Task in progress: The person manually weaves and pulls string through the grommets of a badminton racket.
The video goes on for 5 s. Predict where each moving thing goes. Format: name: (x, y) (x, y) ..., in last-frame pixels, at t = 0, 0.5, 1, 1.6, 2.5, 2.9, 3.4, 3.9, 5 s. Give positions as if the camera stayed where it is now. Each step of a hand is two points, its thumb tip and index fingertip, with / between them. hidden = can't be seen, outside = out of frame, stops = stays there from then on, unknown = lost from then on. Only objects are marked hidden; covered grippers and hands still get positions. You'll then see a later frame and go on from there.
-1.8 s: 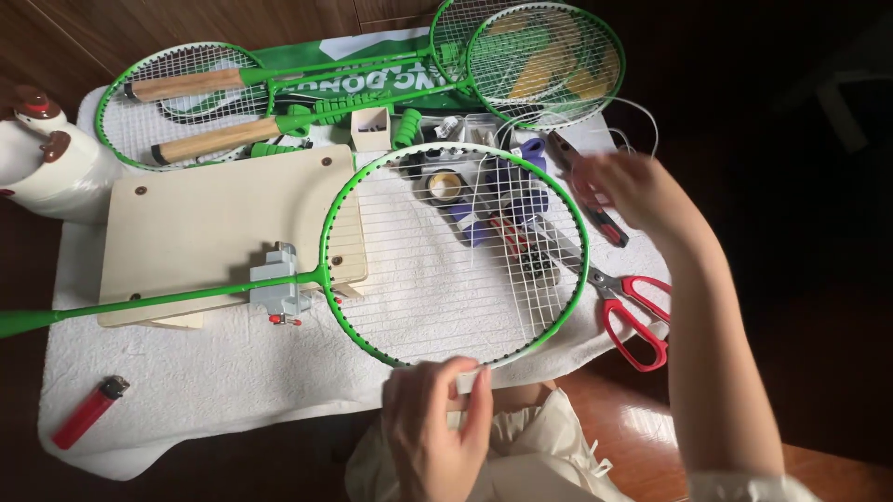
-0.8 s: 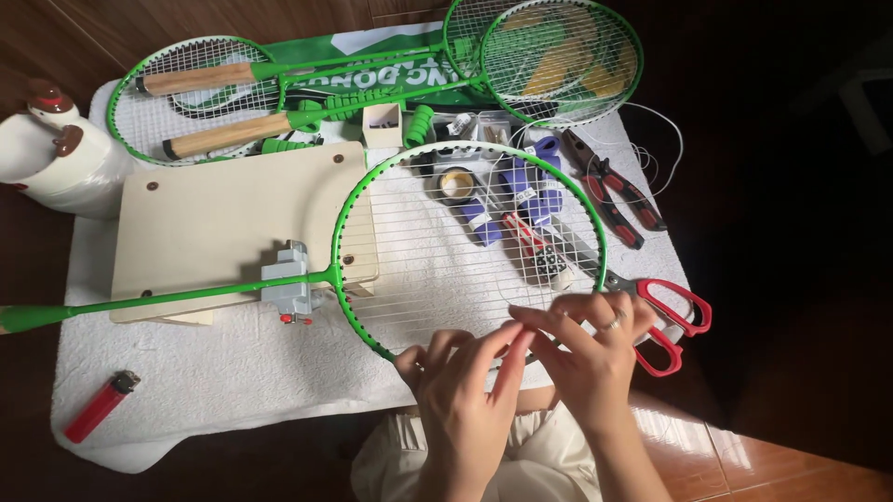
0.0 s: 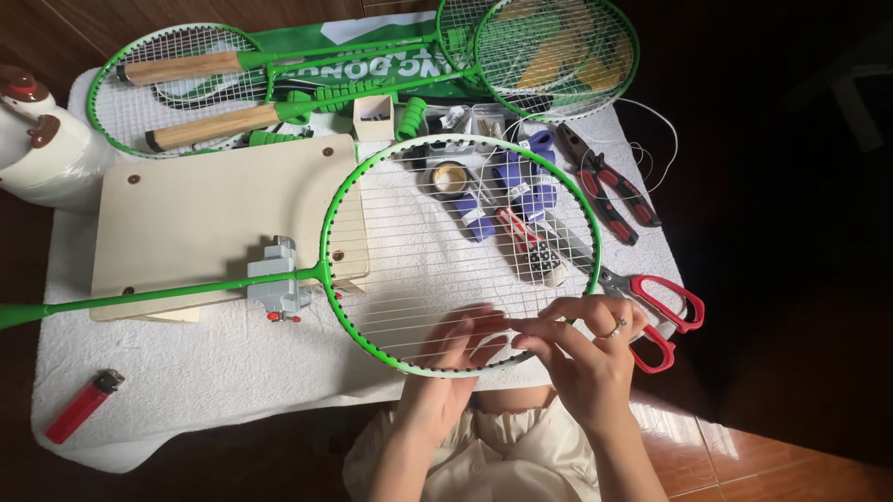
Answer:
white racket string: (497, 265) (496, 253) (495, 250) (492, 253) (509, 319) (502, 300) (497, 269) (492, 270) (513, 328)
left hand: (457, 319)/(480, 308) (474, 318)/(485, 308) (471, 323)/(478, 308) (442, 314)/(486, 314) (498, 379)/(522, 373) (515, 381)/(534, 383) (495, 370)/(514, 361) (442, 342)/(495, 333) (524, 377)/(545, 381)
right hand: (515, 341)/(522, 328) (533, 325)/(502, 310) (518, 319)/(502, 292) (530, 317)/(495, 294) (548, 397)/(537, 386) (550, 386)/(527, 372) (529, 325)/(508, 304) (546, 326)/(507, 302) (537, 388)/(541, 394)

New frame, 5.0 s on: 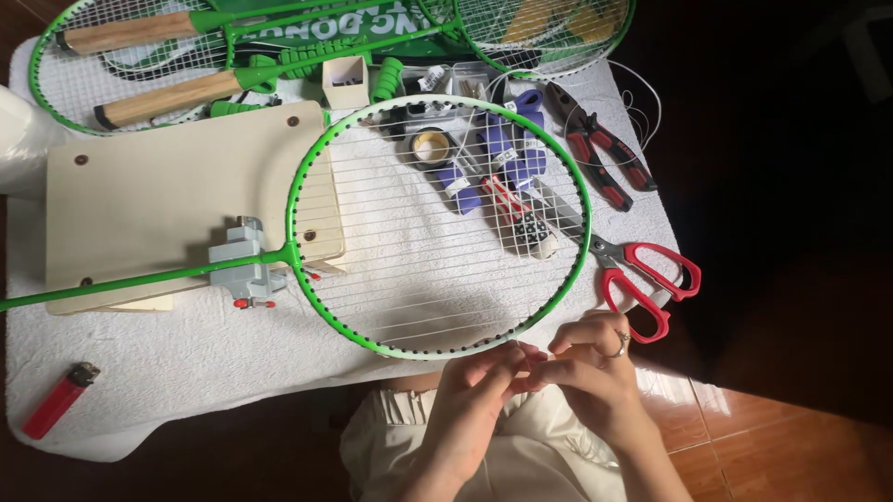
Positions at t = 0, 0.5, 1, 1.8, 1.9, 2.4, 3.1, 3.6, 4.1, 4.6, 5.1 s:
white racket string: (502, 307) (522, 319) (527, 325) (514, 321) (515, 322) (532, 312) (534, 311) (531, 310) (535, 309) (532, 310) (520, 307)
left hand: (514, 358)/(537, 360) (535, 365)/(536, 344) (529, 373)/(532, 341) (511, 377)/(521, 348) (513, 378)/(524, 347) (532, 367)/(541, 329) (532, 366)/(540, 327) (528, 365)/(536, 328) (527, 365)/(533, 329) (517, 365)/(528, 334) (513, 370)/(519, 334)
right hand: (528, 367)/(533, 375) (554, 374)/(551, 366) (582, 356)/(572, 346) (555, 324)/(542, 283) (550, 321)/(541, 282) (557, 304)/(555, 275) (557, 306)/(545, 271) (559, 305)/(547, 281) (563, 307)/(551, 284) (562, 304)/(546, 279) (558, 306)/(544, 272)

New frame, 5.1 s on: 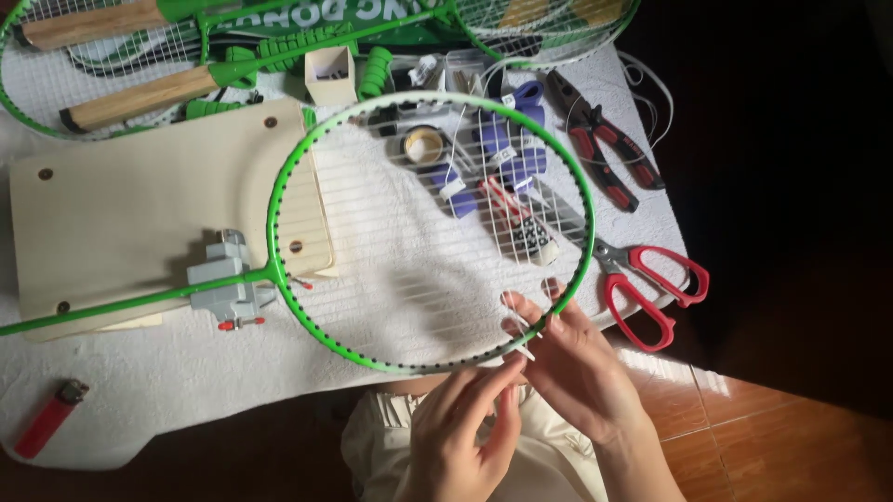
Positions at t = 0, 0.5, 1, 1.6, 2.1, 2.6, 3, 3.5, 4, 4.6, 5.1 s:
white racket string: (516, 323) (518, 332) (504, 283) (493, 270) (489, 273) (489, 272) (488, 269) (490, 261) (458, 195) (461, 117) (446, 91)
left hand: (508, 390)/(515, 356) (463, 319)/(469, 283) (424, 262)/(451, 232) (416, 221)/(444, 200) (418, 212)/(444, 194) (432, 211)/(440, 195) (433, 213)/(439, 197) (433, 208)/(442, 194) (428, 88)/(417, 79) (475, 70)/(471, 96) (462, 36)/(459, 77)
right hand: (556, 321)/(541, 283) (540, 347)/(521, 329) (542, 349)/(528, 346) (546, 342)/(531, 350) (541, 345)/(527, 352) (537, 344)/(526, 353) (532, 347)/(523, 355) (533, 346)/(525, 344) (526, 354)/(521, 345) (532, 364)/(528, 339) (526, 360)/(521, 342)

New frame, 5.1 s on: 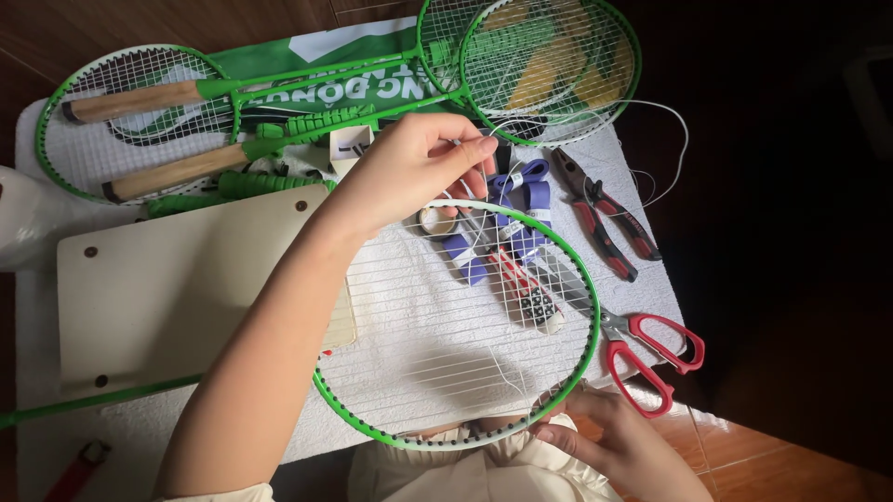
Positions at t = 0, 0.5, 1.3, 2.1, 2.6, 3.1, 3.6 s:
white racket string: (477, 202) (464, 146) (507, 189) (515, 144) (518, 178) (492, 207) (482, 232)
left hand: (491, 144)/(486, 175) (405, 50)/(423, 80) (500, 191)/(500, 197) (483, 125)/(488, 133) (443, 132)/(431, 116) (341, 440)/(372, 444) (410, 293)/(449, 289)
right hand: (541, 435)/(534, 409) (544, 431)/(538, 414) (546, 432)/(534, 407) (548, 432)/(544, 406) (604, 425)/(593, 408) (523, 235)/(508, 213) (481, 243)/(461, 211)

